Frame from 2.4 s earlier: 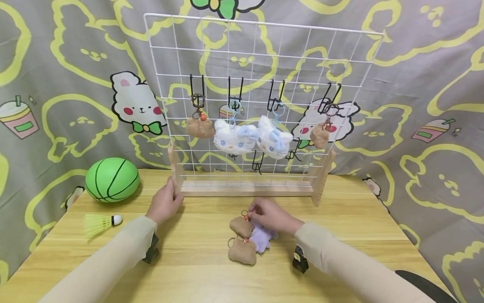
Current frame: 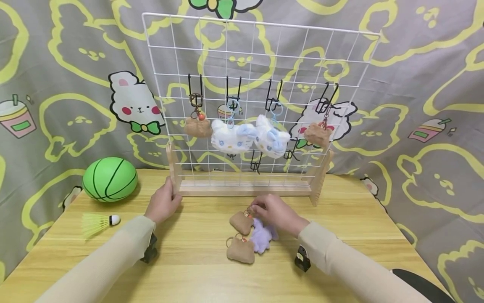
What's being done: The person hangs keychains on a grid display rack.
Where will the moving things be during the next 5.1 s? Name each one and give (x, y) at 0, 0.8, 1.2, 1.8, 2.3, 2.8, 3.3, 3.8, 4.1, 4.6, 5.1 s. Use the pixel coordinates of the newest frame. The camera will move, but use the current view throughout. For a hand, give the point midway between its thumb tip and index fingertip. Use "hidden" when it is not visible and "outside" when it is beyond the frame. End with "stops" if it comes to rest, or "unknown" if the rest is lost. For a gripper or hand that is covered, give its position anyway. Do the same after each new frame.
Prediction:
brown plush keychain: (241, 222) (242, 220) (245, 217) (237, 209) (237, 195) (232, 190) (227, 184) (226, 182) (231, 176) stops
right hand: (252, 212) (254, 206) (246, 197) (239, 185) (242, 172) (241, 166) (238, 160) (237, 162) (241, 166) (250, 202) (258, 228)

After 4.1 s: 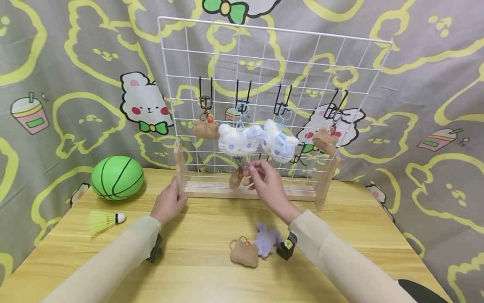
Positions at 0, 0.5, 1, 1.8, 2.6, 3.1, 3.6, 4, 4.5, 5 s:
purple plush keychain: (267, 240) (267, 240) (265, 242) (270, 252) (275, 251) (274, 241) (270, 234) (269, 213) (263, 197) (262, 193)
right hand: (248, 168) (256, 205) (263, 231) (262, 240) (264, 231) (267, 225) (265, 211) (268, 190) (270, 176) (268, 178)

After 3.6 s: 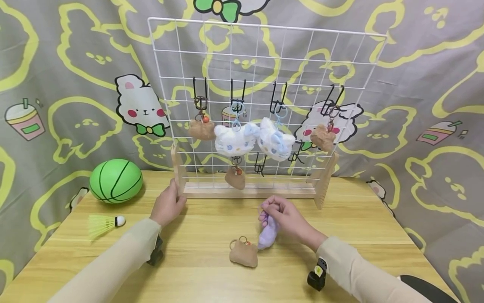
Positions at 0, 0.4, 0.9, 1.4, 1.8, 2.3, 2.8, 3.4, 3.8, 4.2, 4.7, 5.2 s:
purple plush keychain: (268, 233) (267, 212) (261, 197) (260, 193) stops
right hand: (264, 210) (266, 189) (268, 175) (266, 177) (268, 178) (278, 187) (275, 213) (236, 245) (234, 253) (235, 252) (237, 250) (238, 242)

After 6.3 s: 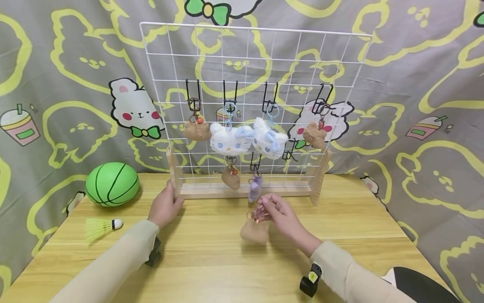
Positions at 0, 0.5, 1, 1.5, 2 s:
brown plush keychain: (255, 231) (280, 207) (294, 189) (290, 184) (288, 183)
right hand: (262, 205) (283, 181) (303, 164) stops

